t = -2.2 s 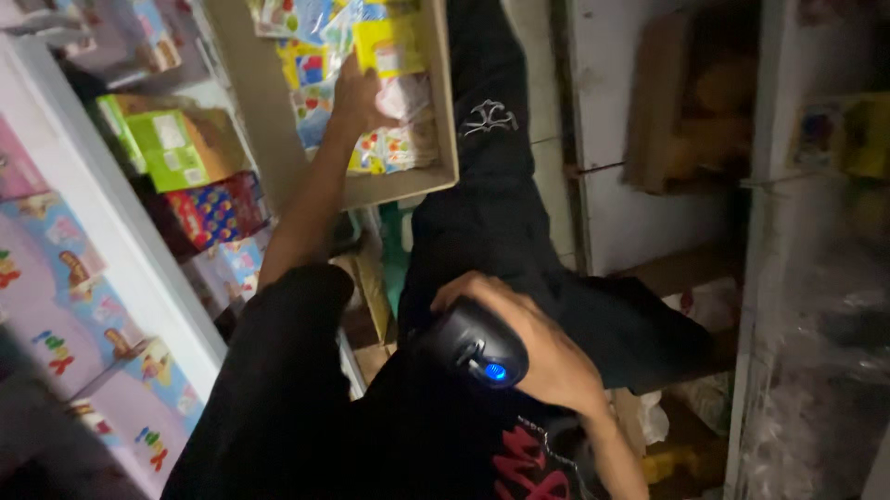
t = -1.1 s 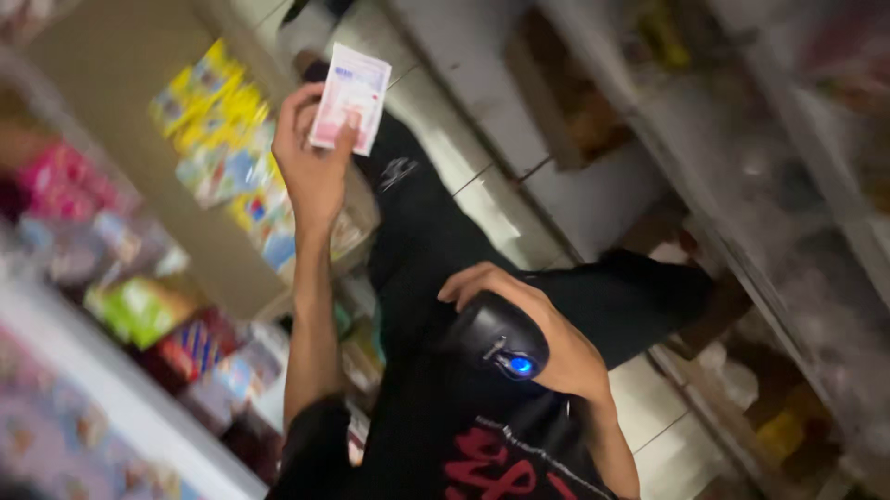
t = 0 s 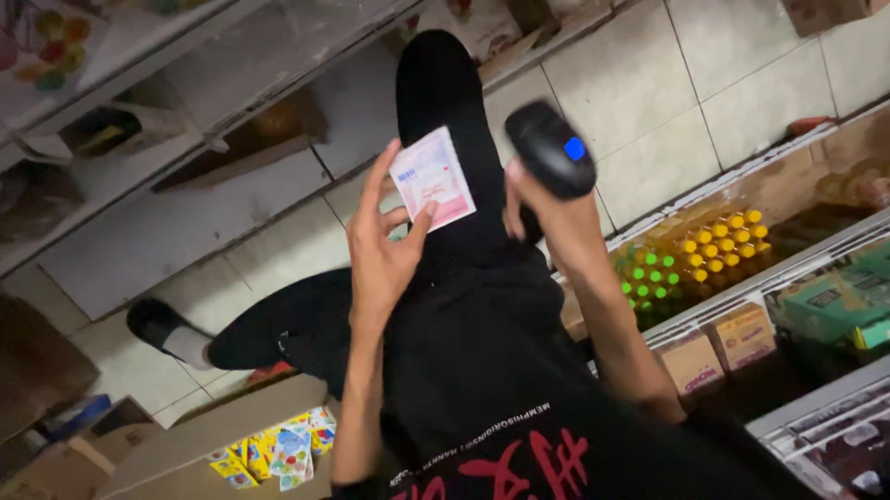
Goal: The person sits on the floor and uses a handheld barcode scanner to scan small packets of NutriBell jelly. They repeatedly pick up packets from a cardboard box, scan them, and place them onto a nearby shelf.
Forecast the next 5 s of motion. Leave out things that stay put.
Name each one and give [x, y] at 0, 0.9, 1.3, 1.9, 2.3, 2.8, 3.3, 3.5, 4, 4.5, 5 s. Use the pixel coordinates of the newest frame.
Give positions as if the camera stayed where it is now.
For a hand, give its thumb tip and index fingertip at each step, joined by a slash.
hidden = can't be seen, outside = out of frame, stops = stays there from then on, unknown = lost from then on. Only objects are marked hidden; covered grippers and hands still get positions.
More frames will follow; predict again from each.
black handheld barcode scanner: [552, 147] [539, 196] [588, 162] [509, 214] [424, 212] [247, 151] [301, 142] [299, 130] [193, 294] outside outside
pink jelly packet: [432, 179] [458, 233] [358, 176] [435, 232] [368, 254] outside outside outside hidden hidden hidden
left hand: [434, 212]/[394, 146] [411, 210]/[417, 209] [390, 203]/[392, 219] [414, 220]/[402, 220] [371, 294]/[309, 234] [43, 294]/outside outside outside [112, 299]/[54, 297] outside [317, 421]/[297, 428]
right hand: [491, 181]/[496, 183] [505, 213]/[513, 175] [541, 176]/[544, 172] [467, 240]/[461, 183] [399, 248]/[405, 194] [203, 211]/[194, 176] [247, 176]/[246, 160] [250, 168]/[249, 157] [163, 349]/[170, 345] outside outside

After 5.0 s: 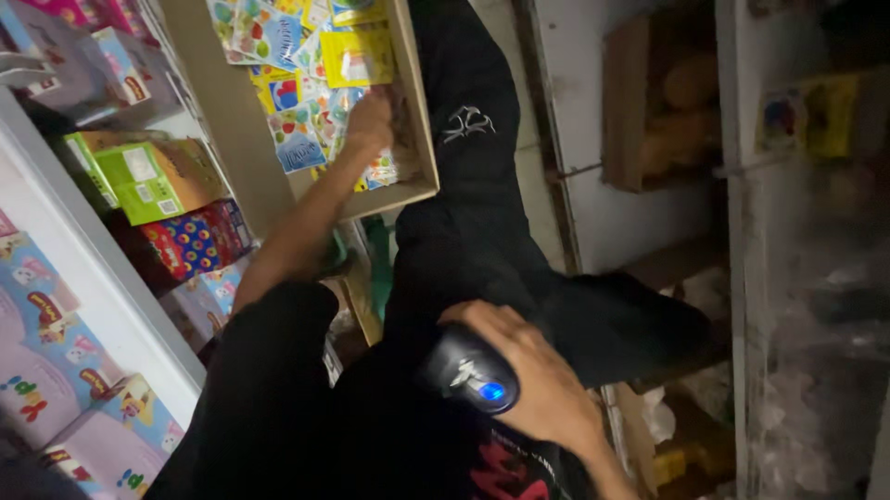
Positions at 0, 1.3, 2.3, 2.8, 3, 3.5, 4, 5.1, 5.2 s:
black handheld barcode scanner: [473, 371] [803, 499] outside outside outside outside outside outside outside
left hand: [403, 128]/[397, 98] outside outside outside outside unknown
right hand: [455, 380]/[446, 323] outside outside outside outside outside outside outside outside

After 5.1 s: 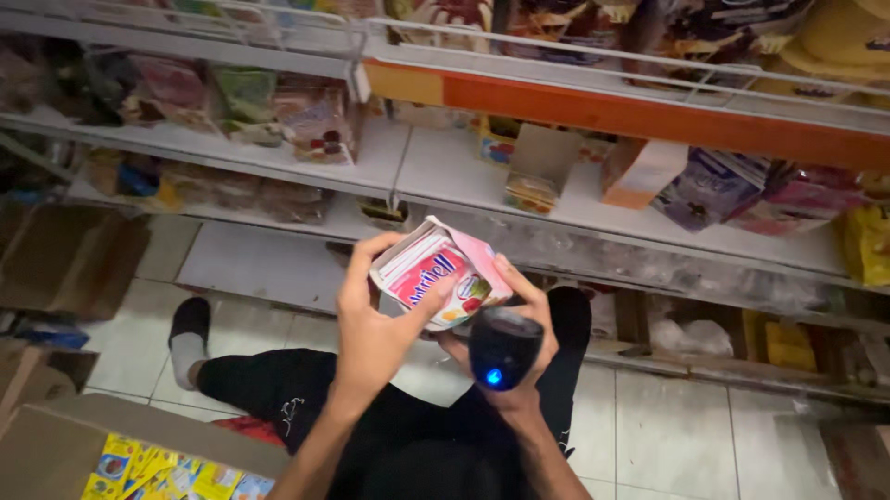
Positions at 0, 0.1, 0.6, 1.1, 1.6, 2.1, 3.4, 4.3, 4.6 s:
black handheld barcode scanner: [502, 347] [515, 336] [532, 351] [529, 372] [546, 374] [568, 385] [424, 319] [299, 200] [251, 157]
pink Nutrijell display box: [439, 275] [437, 268] [446, 279] [479, 280] [508, 285] [526, 293] [289, 188] [220, 231] [194, 240]
left hand: [452, 286]/[407, 233] [454, 296]/[381, 226] [477, 336]/[456, 275] [489, 350]/[439, 249] [502, 346]/[478, 261] [518, 349]/[489, 266] [317, 232]/[282, 172] [254, 258]/[212, 232] [230, 261]/[184, 240]
right hand: [435, 329]/[492, 289] [434, 324]/[496, 279] [466, 326]/[505, 296] [481, 334]/[529, 327] [495, 345]/[545, 331] [507, 355]/[576, 333] [384, 329]/[393, 310] [324, 228]/[297, 175] [283, 189]/[260, 132]

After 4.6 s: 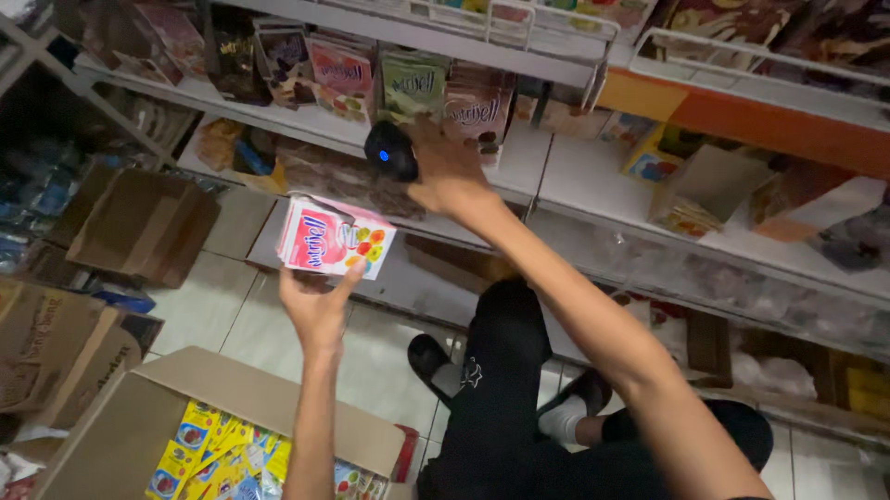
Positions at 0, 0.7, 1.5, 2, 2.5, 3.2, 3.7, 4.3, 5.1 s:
black handheld barcode scanner: [391, 151] [438, 167] [431, 170] [420, 188] [391, 412] [452, 428] [457, 471] [522, 386] [596, 392]
pink Nutrijell display box: [334, 239] [360, 132] [376, 79] [393, 88] stops
green Nutrijell display box: [410, 89] [445, 112] [449, 98] stops
brown Nutrijell display box: [476, 118] [513, 132] [505, 125] [519, 131] stops
left hand: [363, 264]/[317, 233] [373, 165]/[344, 115] [373, 119]/[346, 85] [398, 194]/[380, 160] [251, 449]/[240, 451] [351, 475]/[318, 460] [371, 466]/[337, 448] [253, 326]/[243, 321] [532, 366]/[536, 358]
right hand: [417, 189]/[404, 125] [452, 204]/[460, 146] [442, 197]/[452, 137] [427, 218]/[437, 151] [375, 444]/[380, 412] [430, 454]/[441, 437] [431, 490]/[452, 456] [500, 410]/[504, 384] [566, 406]/[568, 374]

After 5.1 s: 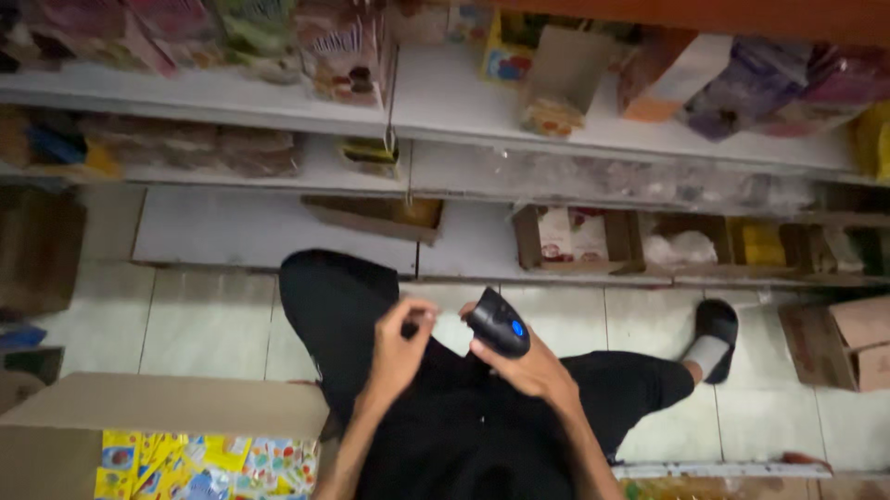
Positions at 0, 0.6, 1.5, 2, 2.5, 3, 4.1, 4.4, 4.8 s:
black handheld barcode scanner: [498, 324] [440, 385] outside outside [344, 362] [382, 354] [429, 346] [484, 335] [489, 357]
yellow and white jelly packet: hidden hidden hidden outside [274, 399] [355, 318] [384, 332] [421, 277] [465, 294]
left hand: [435, 314]/[438, 306] [259, 356]/[253, 358] [315, 457]/[306, 451] outside [257, 419]/[225, 394] [394, 365]/[360, 306] [384, 347]/[377, 306] [415, 303]/[404, 262] [456, 323]/[448, 279]
right hand: [470, 345]/[471, 313] [422, 416]/[399, 381] outside outside [325, 410]/[319, 390] [376, 382]/[371, 359] [428, 367]/[410, 326] [454, 358]/[463, 355] [469, 372]/[472, 374]

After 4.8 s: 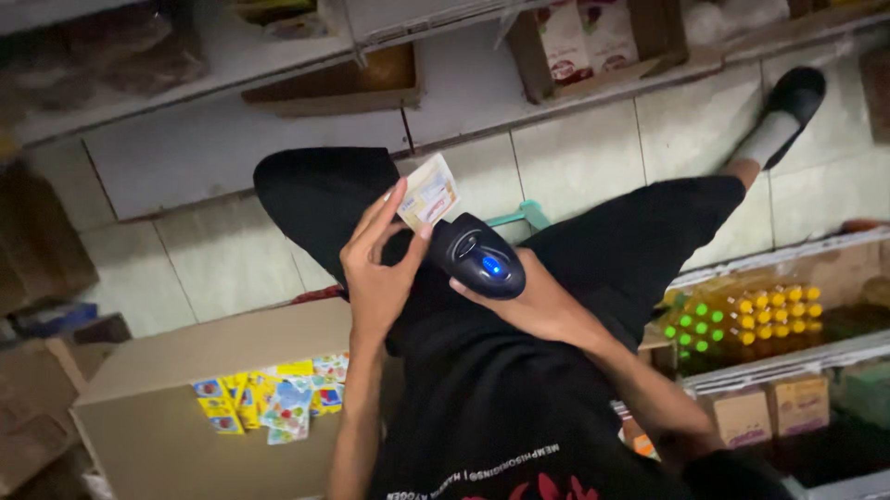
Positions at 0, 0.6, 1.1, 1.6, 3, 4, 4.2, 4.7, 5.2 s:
black handheld barcode scanner: [480, 257] [676, 197] [615, 212] [664, 137] [554, 258] [359, 442] [359, 470] [440, 375] [526, 249]
yellow and white jelly packet: [427, 193] [507, 241] [554, 238] [572, 185] hidden hidden hidden hidden hidden
small bunch of yellow and white jelly packets: hidden hidden hidden hidden hidden hidden hidden [313, 450] [478, 286]
left hand: [426, 233]/[398, 182] [471, 222]/[488, 193] [524, 264]/[524, 184] [539, 249]/[579, 215] [339, 293]/[320, 283] [344, 336]/[333, 333] [331, 326]/[329, 324] [296, 462]/[281, 437] [452, 280]/[433, 259]
right hand: [458, 286]/[466, 280] [628, 201]/[624, 219] [578, 229]/[581, 198] [585, 181]/[607, 178] [487, 293]/[494, 284] [360, 478]/[369, 454] [363, 494]/[363, 475] [407, 403]/[413, 387] [497, 272]/[507, 263]

